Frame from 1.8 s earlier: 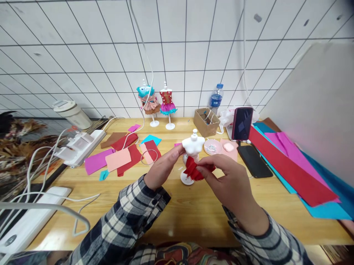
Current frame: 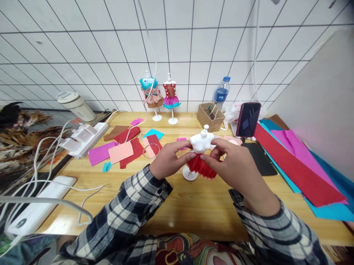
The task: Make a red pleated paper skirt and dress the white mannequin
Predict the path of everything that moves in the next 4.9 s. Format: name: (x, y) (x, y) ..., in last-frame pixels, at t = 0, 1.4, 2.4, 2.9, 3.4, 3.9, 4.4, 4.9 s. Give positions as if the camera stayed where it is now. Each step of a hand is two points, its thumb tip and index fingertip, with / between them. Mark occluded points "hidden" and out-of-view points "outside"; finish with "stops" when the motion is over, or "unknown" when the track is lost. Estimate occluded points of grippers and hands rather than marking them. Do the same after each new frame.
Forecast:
red pleated paper skirt: (201, 166) (203, 164) (201, 162) stops
left hand: (196, 155)/(199, 147) (201, 156)/(204, 146) (201, 156)/(205, 146) (200, 152)/(199, 143) (204, 157)/(201, 140) (199, 153)/(197, 139) (200, 154)/(199, 140) (201, 153)/(200, 139)
right hand: (204, 155)/(205, 150) (209, 157)/(213, 147) (209, 154)/(216, 152) (205, 153)/(204, 145) (204, 153)/(205, 148) (209, 154)/(208, 148) (209, 154)/(210, 155) (205, 154)/(209, 154)

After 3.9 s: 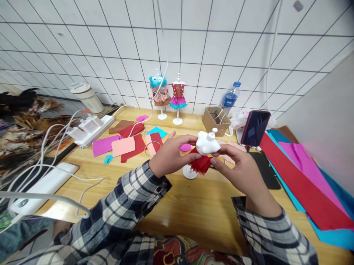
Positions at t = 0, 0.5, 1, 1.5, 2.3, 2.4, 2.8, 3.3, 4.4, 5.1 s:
left hand: (200, 157)/(200, 142) (201, 158)/(202, 144) (202, 157)/(203, 143) (200, 156)/(202, 142) (202, 157)/(203, 143) (202, 157)/(204, 143) (209, 165)/(204, 142) (204, 159)/(203, 143) (201, 156)/(202, 145) (199, 155)/(203, 148)
right hand: (210, 159)/(210, 153) (211, 159)/(212, 160) (207, 158)/(210, 159) (207, 164)/(208, 161) (209, 162)/(215, 156) (210, 161)/(217, 158) (208, 161)/(216, 158) (208, 160)/(216, 157) (210, 159)/(209, 150) (210, 159)/(208, 154)

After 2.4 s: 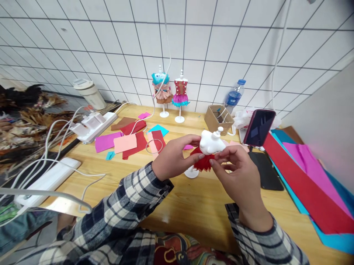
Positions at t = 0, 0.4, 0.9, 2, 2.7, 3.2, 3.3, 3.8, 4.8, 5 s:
left hand: (204, 156)/(206, 141) (210, 164)/(206, 140) (205, 157)/(205, 141) (203, 155)/(204, 143) (201, 153)/(205, 147) (202, 154)/(196, 153) (202, 154)/(195, 150) (204, 150)/(197, 145) (202, 158)/(205, 141) (202, 158)/(204, 144)
right hand: (211, 160)/(219, 157) (209, 160)/(218, 157) (209, 159)/(218, 156) (211, 158)/(211, 149) (212, 158)/(210, 153) (207, 155)/(207, 150) (206, 154)/(207, 151) (205, 152)/(207, 146) (209, 156)/(212, 154) (211, 154)/(210, 153)

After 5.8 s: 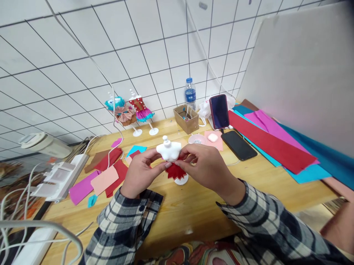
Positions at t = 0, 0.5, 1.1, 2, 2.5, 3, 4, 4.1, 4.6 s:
white mini mannequin on stand: (171, 158) (170, 157) (170, 161) (162, 161) (129, 161) (132, 170) (137, 178) (136, 178) (144, 183)
red pleated paper skirt: (176, 171) (173, 171) (174, 174) (168, 173) (144, 165) (153, 168) (158, 174) (157, 175) (158, 190)
left hand: (173, 166)/(171, 151) (173, 167)/(172, 152) (172, 167)/(171, 157) (161, 159)/(165, 147) (133, 158)/(134, 147) (145, 174)/(130, 158) (153, 185)/(138, 165) (151, 186)/(137, 165) (156, 199)/(149, 166)
right hand: (176, 163)/(179, 161) (172, 161)/(179, 158) (177, 163)/(176, 161) (165, 159)/(173, 158) (170, 166)/(169, 164) (156, 177)/(158, 175) (161, 175)/(167, 178) (164, 173)/(168, 179) (157, 190)/(154, 184)

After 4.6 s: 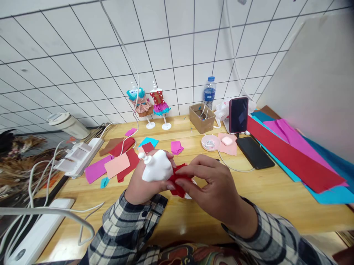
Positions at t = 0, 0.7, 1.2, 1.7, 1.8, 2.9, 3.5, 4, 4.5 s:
white mini mannequin on stand: (165, 172) (165, 171) (144, 178) (125, 209) (128, 209) (136, 181) (144, 169) (142, 165) (141, 159)
red pleated paper skirt: (179, 181) (181, 176) (166, 189) (162, 204) (164, 208) (163, 186) (165, 175) (163, 170) (160, 161)
left hand: (176, 188)/(170, 156) (177, 182)/(169, 157) (152, 191)/(147, 167) (145, 229)/(128, 201) (148, 232)/(139, 211) (151, 190)/(142, 173) (153, 174)/(147, 161) (153, 168)/(146, 157) (151, 159)/(142, 151)
right hand: (178, 180)/(175, 174) (181, 178)/(177, 177) (189, 176)/(183, 173) (181, 182)/(179, 186) (181, 182)/(178, 188) (188, 168)/(176, 188) (176, 176)/(176, 183) (171, 184)/(169, 185) (170, 187)/(165, 175)

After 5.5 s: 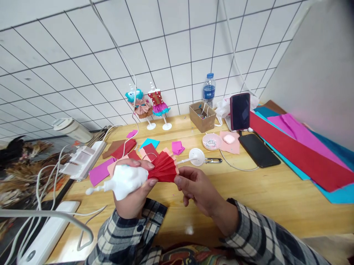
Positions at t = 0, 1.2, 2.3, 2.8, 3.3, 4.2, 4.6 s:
white mini mannequin on stand: (141, 176) (158, 214) (152, 174) (187, 146) (195, 133) (184, 128) (185, 125)
red pleated paper skirt: (164, 169) (177, 202) (171, 185) (188, 159) (191, 143) (181, 135) (182, 134)
flat red paper strip with peach edge: (149, 152) (149, 152) (149, 152) (149, 152) (149, 152) (134, 148) (119, 149)
left hand: (155, 177)/(138, 167) (169, 228)/(168, 224) (157, 187)/(157, 156) (153, 165)/(153, 150) (159, 168)/(161, 165) (155, 162)/(157, 161) (128, 158)/(130, 158)
right hand: (173, 180)/(171, 179) (183, 193)/(178, 194) (181, 187)/(178, 197) (189, 167)/(184, 168) (192, 152)/(187, 151) (185, 142)/(181, 143) (183, 141)/(182, 143)

